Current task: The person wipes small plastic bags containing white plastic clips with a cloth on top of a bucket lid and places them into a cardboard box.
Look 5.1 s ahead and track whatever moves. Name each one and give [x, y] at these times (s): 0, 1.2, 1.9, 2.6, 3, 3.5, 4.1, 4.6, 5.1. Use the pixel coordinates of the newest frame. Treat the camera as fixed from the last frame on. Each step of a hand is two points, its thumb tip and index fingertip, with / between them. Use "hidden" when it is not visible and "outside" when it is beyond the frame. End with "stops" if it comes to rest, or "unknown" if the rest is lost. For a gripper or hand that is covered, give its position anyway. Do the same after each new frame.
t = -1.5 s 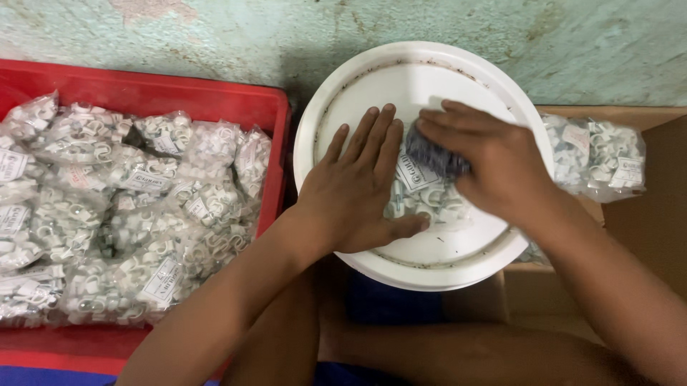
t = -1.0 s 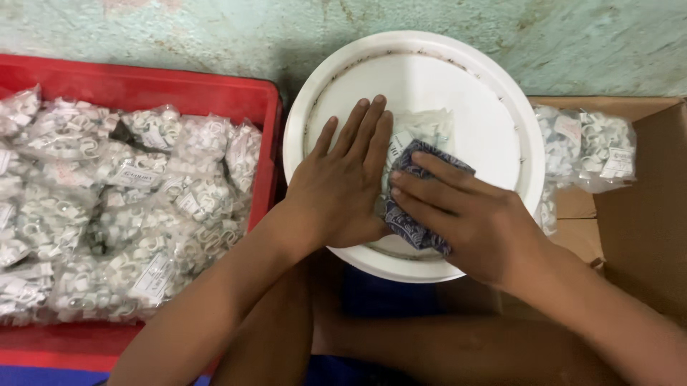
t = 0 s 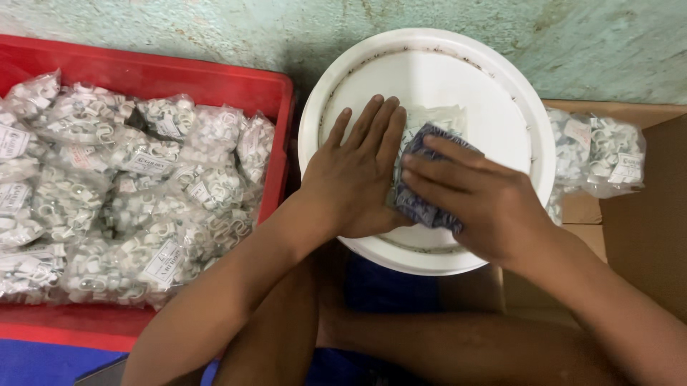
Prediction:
dark blue patterned cloth: [433, 177] [438, 168] [431, 176] [471, 169] [500, 111] [498, 114] [485, 123] [485, 113] [427, 125]
plastic bag of white clips: [424, 150] [422, 147] [420, 145] [428, 159] [433, 161] [434, 177] [408, 136] [417, 138] [411, 160]
left hand: [425, 209]/[401, 110] [424, 212]/[403, 110] [415, 214]/[399, 110] [428, 216]/[400, 107] [421, 219]/[423, 106] [383, 171]/[425, 150] [371, 123]/[373, 97] [423, 188]/[412, 91] [417, 202]/[404, 86]
right hand: [435, 195]/[408, 176] [440, 186]/[408, 175] [433, 206]/[408, 189] [478, 190]/[463, 148] [515, 139]/[497, 95] [469, 210]/[439, 171] [460, 134]/[471, 85] [519, 145]/[492, 103] [442, 140]/[416, 113]

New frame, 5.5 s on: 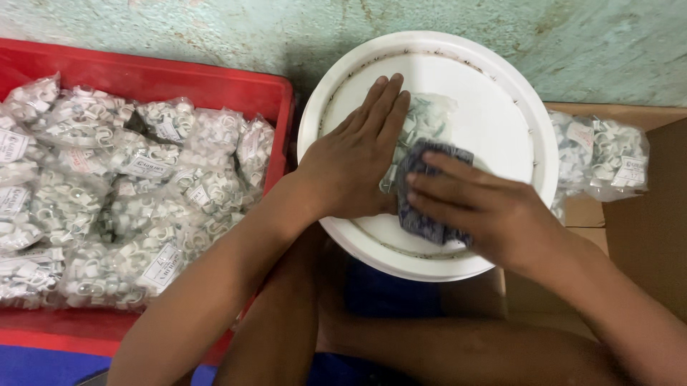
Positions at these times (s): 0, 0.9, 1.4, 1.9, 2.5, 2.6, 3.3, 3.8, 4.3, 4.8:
dark blue patterned cloth: [435, 191] [431, 188] [493, 180] [438, 118] [425, 137] [434, 121] [420, 161] [417, 137] [419, 132] [463, 156]
plastic bag of white clips: [413, 145] [419, 140] [419, 150] [417, 160] [414, 164] [418, 157] [401, 141] [405, 161] [407, 157] [413, 146]
left hand: [401, 204]/[405, 95] [397, 241]/[411, 98] [424, 205]/[412, 98] [417, 210]/[408, 98] [423, 207]/[408, 98] [429, 196]/[409, 98] [418, 192]/[382, 94] [421, 190]/[385, 100] stops
right hand: [452, 200]/[416, 195] [434, 207]/[402, 202] [503, 212]/[466, 193] [463, 134]/[425, 96] [457, 156]/[417, 117] [457, 135]/[422, 94] [441, 177]/[411, 147] [445, 155]/[400, 134] [441, 153]/[407, 120] [479, 182]/[456, 138]

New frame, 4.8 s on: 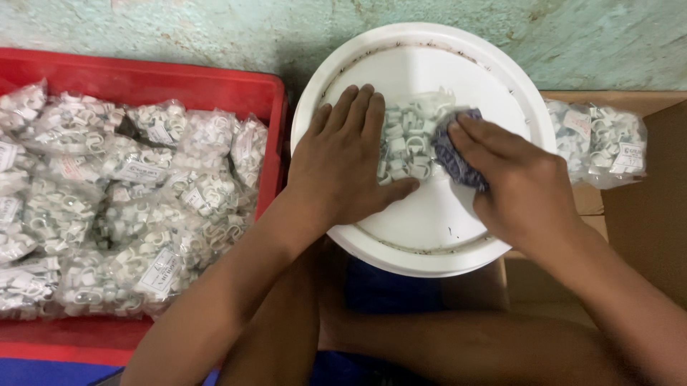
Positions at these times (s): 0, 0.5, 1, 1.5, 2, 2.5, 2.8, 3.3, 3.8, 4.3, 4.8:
dark blue patterned cloth: [459, 148] [481, 140] [443, 171] [431, 121] [404, 151] [421, 101] [441, 87] stops
plastic bag of white clips: [408, 139] [423, 173] [412, 139] [415, 160] [412, 153] [418, 151] [417, 151] [446, 177] [643, 211] [645, 225] [609, 218]
left hand: [416, 182]/[378, 94] [391, 197]/[421, 106] [420, 186]/[396, 92] [424, 193]/[389, 91] [422, 197]/[387, 93] [424, 199]/[389, 93] [397, 196]/[401, 87] [392, 193]/[414, 149] [618, 161]/[582, 199] [648, 207]/[607, 176] [648, 241]/[589, 191]
right hand: [476, 174]/[451, 130] [496, 169]/[467, 132] [454, 185]/[433, 152] [447, 143]/[415, 107] [424, 163]/[393, 133] [459, 111]/[409, 79] [479, 106]/[443, 34] [484, 184]/[465, 152] outside [663, 217]/[661, 204] [603, 222]/[601, 215]

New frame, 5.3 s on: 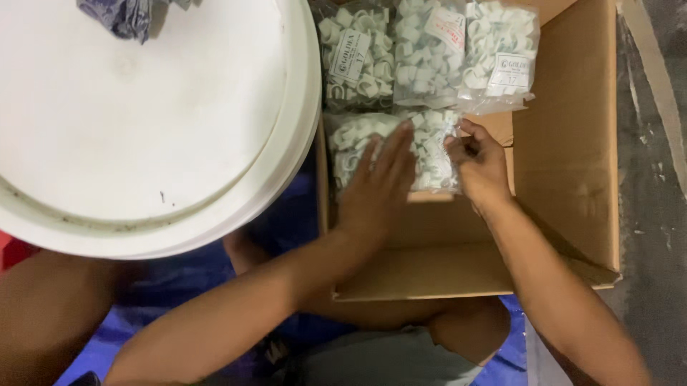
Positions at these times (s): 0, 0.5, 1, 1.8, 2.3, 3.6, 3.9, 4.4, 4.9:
plastic bag of white clips: [429, 152] [403, 150] [400, 159] [349, 149] [394, 165] [363, 208] stops
left hand: [402, 192]/[420, 156] [376, 182]/[388, 148] [388, 183]/[394, 158] [337, 165]/[339, 142] [368, 195]/[384, 155] outside outside outside outside
right hand: [444, 143]/[453, 125] [398, 160]/[429, 128] [400, 200]/[419, 135] [343, 184]/[333, 138] [388, 189]/[385, 146] outside outside [7, 325]/[4, 288] outside

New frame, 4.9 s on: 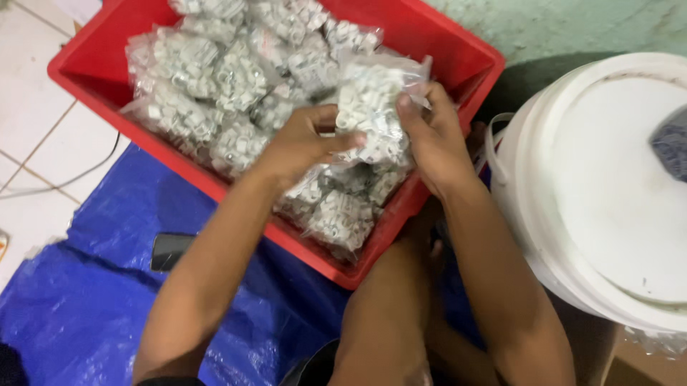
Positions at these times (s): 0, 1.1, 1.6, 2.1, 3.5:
dark blue patterned cloth: [672, 145] [672, 145] [672, 145] [672, 145] outside
plastic bag of white clips: [378, 109] [595, 191] [601, 177] [595, 195] [571, 236]
left hand: [370, 134]/[352, 114] [657, 259]/[660, 214] outside outside [622, 280]/outside
right hand: [395, 104]/[396, 95] outside outside outside outside

